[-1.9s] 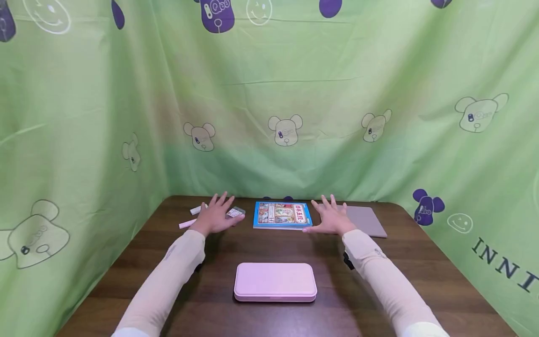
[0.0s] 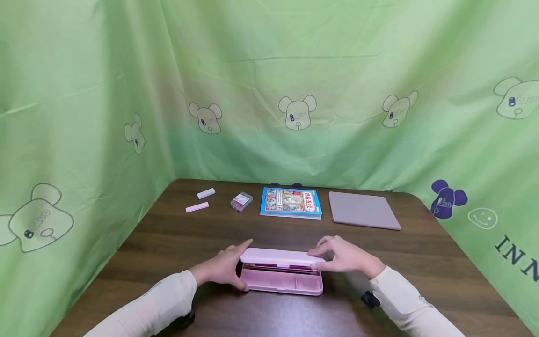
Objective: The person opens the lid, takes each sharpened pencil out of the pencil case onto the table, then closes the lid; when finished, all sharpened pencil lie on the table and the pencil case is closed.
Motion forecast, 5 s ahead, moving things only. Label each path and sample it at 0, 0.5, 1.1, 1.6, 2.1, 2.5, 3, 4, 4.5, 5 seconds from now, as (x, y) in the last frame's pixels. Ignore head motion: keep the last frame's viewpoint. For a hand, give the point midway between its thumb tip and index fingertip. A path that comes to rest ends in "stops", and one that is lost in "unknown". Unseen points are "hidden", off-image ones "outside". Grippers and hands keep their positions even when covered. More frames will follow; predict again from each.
pink pencil case: (281, 271) (281, 259) (282, 256) stops
red striped pencil: hidden hidden hidden hidden (279, 259) (279, 259) (296, 255) (355, 248) stops
right hand: (314, 263) (312, 230) (314, 223) (318, 257) (311, 269) (312, 269) (325, 256) (389, 254) (387, 258) (376, 253)

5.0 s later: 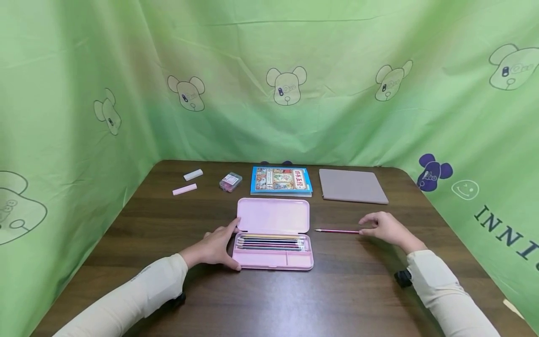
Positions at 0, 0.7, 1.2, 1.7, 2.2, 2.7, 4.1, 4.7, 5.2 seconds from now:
black pencil: hidden hidden hidden hidden (272, 241) (276, 240) (331, 228) (347, 232) (346, 231)
right hand: (366, 231) (337, 230) (315, 237) (304, 247) (304, 247) (305, 240) (363, 235) (382, 239) (381, 233)

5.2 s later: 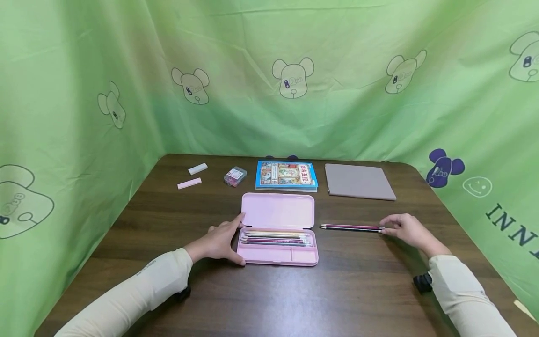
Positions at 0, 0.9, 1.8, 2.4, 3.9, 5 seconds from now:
dark blue pencil: hidden hidden hidden hidden (276, 237) (297, 230)
right hand: (387, 231) (371, 230) (337, 232) (318, 236) (308, 246) (331, 234)

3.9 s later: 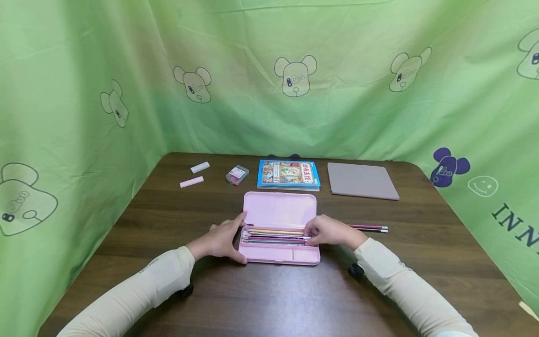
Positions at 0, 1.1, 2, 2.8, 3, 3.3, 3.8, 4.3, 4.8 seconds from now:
dark blue pencil: (278, 236) (299, 227) (345, 227) (357, 229) (355, 230) (358, 239) stops
right hand: (310, 245) (333, 234) (376, 234) (393, 239) (391, 237) (389, 236) (383, 235) (371, 232) (354, 232)

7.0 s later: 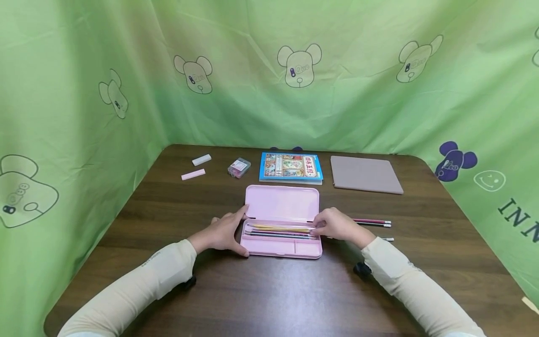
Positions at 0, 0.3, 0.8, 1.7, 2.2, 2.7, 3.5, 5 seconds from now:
yellow pencil: (284, 227) (296, 225) (324, 220) (353, 223) (356, 222) (346, 216) stops
right hand: (316, 235) (330, 230) (358, 229) (389, 233) (389, 232) (389, 228) (368, 225) (315, 236)

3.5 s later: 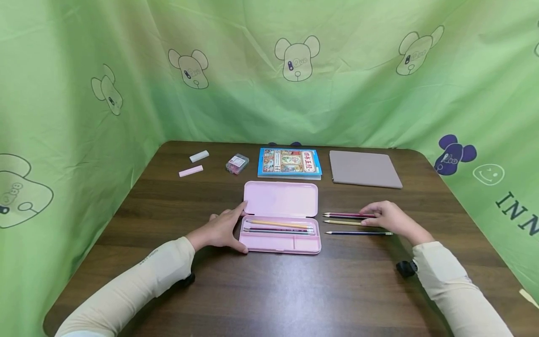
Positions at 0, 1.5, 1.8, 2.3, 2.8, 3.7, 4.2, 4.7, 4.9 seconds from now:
green pencil: (279, 231) (279, 231) (279, 231) (280, 228) (281, 228) (303, 217) (328, 213) (352, 216) (355, 218)
right hand: (367, 221) (314, 232) (312, 232) (313, 233) (313, 233) (337, 221) (365, 221) (390, 223) (394, 224)

